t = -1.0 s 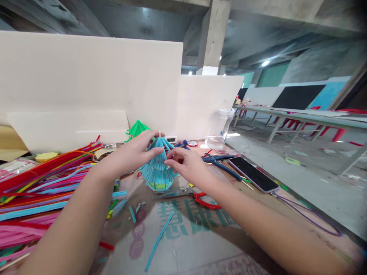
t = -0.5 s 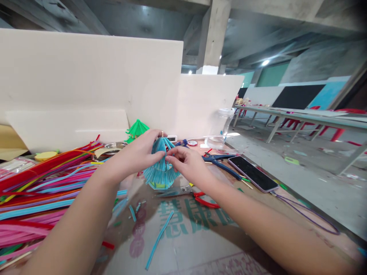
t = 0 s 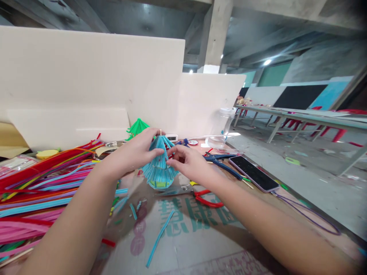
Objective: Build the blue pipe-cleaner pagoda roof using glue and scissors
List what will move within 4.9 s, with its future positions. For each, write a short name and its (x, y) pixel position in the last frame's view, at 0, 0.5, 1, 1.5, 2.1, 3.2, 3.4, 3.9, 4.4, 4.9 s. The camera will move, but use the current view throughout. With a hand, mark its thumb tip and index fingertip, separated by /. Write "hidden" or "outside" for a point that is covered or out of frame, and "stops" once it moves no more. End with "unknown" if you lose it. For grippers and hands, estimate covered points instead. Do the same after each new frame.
dark blue hot glue gun: (183, 143) (183, 143) (183, 143) (183, 143) (183, 143) (183, 143) (183, 143) (188, 140) (199, 146) (194, 158)
short blue pipe-cleaner piece: (134, 211) (134, 211) (134, 211) (134, 211) (131, 210) (187, 166) (187, 166) (187, 166) (187, 166) hidden
left hand: (164, 150)/(166, 136) (162, 142)/(161, 133) (163, 139)/(160, 137) (161, 139)/(160, 137) (160, 138)/(160, 139) (160, 137)/(157, 138) (161, 137)/(158, 138) (161, 138)/(158, 139) (162, 138)/(159, 139) (165, 140)/(161, 140)
right hand: (167, 162)/(167, 159) (174, 170)/(175, 174) (190, 169)/(186, 167) (191, 159)/(188, 159) (130, 220)/(137, 212) (190, 161)/(196, 165) (191, 150)/(193, 145) (185, 146)/(188, 147) (197, 157)/(199, 157) (191, 170)/(199, 167)

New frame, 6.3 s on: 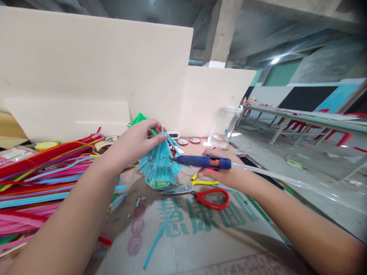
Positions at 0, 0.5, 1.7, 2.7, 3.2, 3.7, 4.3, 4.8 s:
dark blue hot glue gun: (205, 162) (206, 160) (203, 163) (205, 160) (205, 161) (206, 163) (215, 148) (187, 143)
right hand: (194, 174)/(204, 168) (194, 171)/(205, 168) (194, 175)/(201, 169) (195, 170)/(200, 166) (196, 174)/(205, 168) (197, 176)/(204, 169) (206, 158)/(207, 160) (185, 148)/(187, 147)

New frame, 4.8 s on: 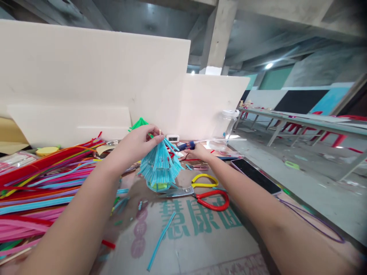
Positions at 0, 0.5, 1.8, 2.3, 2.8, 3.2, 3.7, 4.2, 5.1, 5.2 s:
right hand: (185, 151)/(187, 150) (194, 171)/(196, 174) (174, 164)/(179, 167) (172, 170)/(179, 175) (172, 168)/(178, 172) (174, 167)/(176, 179) (171, 173)/(173, 183) (172, 170)/(174, 178) stops

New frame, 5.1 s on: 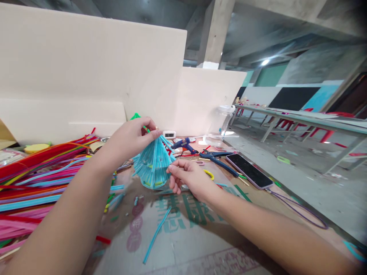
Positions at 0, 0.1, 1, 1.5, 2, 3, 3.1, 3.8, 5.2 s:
blue pipe-cleaner pagoda: (153, 161) (153, 161) (156, 161) (158, 161) (158, 161) (159, 162) (158, 161) (158, 160) (162, 160)
left hand: (162, 131)/(156, 136) (162, 132)/(156, 136) (169, 151)/(163, 136) (173, 154)/(164, 135) (171, 151)/(165, 136) (169, 147)/(164, 135) (168, 147)/(164, 136) (169, 144)/(163, 135) (175, 155)/(170, 136)

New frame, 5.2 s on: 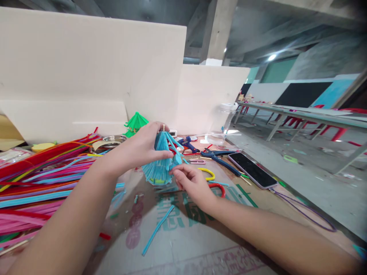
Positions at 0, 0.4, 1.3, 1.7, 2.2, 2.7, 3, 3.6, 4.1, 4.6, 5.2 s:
blue pipe-cleaner pagoda: (161, 159) (164, 159) (163, 160) (163, 160) (164, 160) (163, 160) (159, 159) (147, 157) (144, 155) (143, 155) (153, 162)
scissors with red and yellow handles: (194, 185) (194, 185) (194, 185) (194, 185) (194, 185) (194, 185) (194, 185) (190, 187) (191, 190) (207, 172) (197, 175)
left hand: (174, 154)/(169, 134) (177, 156)/(173, 135) (175, 151)/(172, 135) (172, 152)/(171, 134) (174, 160)/(173, 135) (174, 157)/(173, 135) (166, 131)/(167, 135) (152, 123)/(154, 129) (147, 120)/(148, 128) (149, 121)/(151, 126) (162, 127)/(163, 133)
right hand: (173, 170)/(172, 175) (169, 171)/(170, 176) (171, 168)/(171, 175) (168, 177)/(168, 181) (170, 171)/(171, 174) (170, 170)/(173, 176) (188, 182)/(185, 181) (204, 193)/(186, 183) (205, 195)/(187, 186) (217, 185)/(198, 171) (205, 189)/(192, 177)

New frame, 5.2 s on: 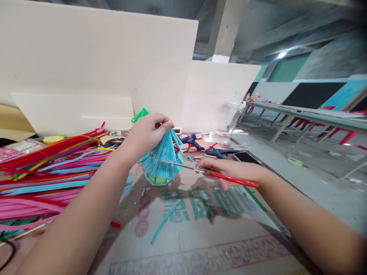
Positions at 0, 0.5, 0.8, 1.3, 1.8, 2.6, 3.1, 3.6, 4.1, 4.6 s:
scissors with red and yellow handles: (205, 172) (206, 171) (206, 171) (204, 174) (202, 175) (200, 176) (197, 177) (196, 176) (202, 189) (188, 190)
left hand: (172, 123)/(172, 130) (176, 151)/(174, 130) (177, 147)/(176, 131) (181, 147)/(181, 132) (181, 148)/(182, 133) (183, 147)/(185, 134) (184, 147)/(185, 135) (183, 146)/(185, 135) (173, 133)/(172, 128) (166, 120)/(167, 125)
right hand: (212, 186)/(199, 174) (210, 182)/(198, 175) (209, 182)/(198, 175) (208, 187)/(194, 176) (216, 190)/(194, 178) (211, 187)/(193, 182) (204, 191)/(189, 180) (203, 188)/(188, 179) (205, 202)/(190, 187) unknown

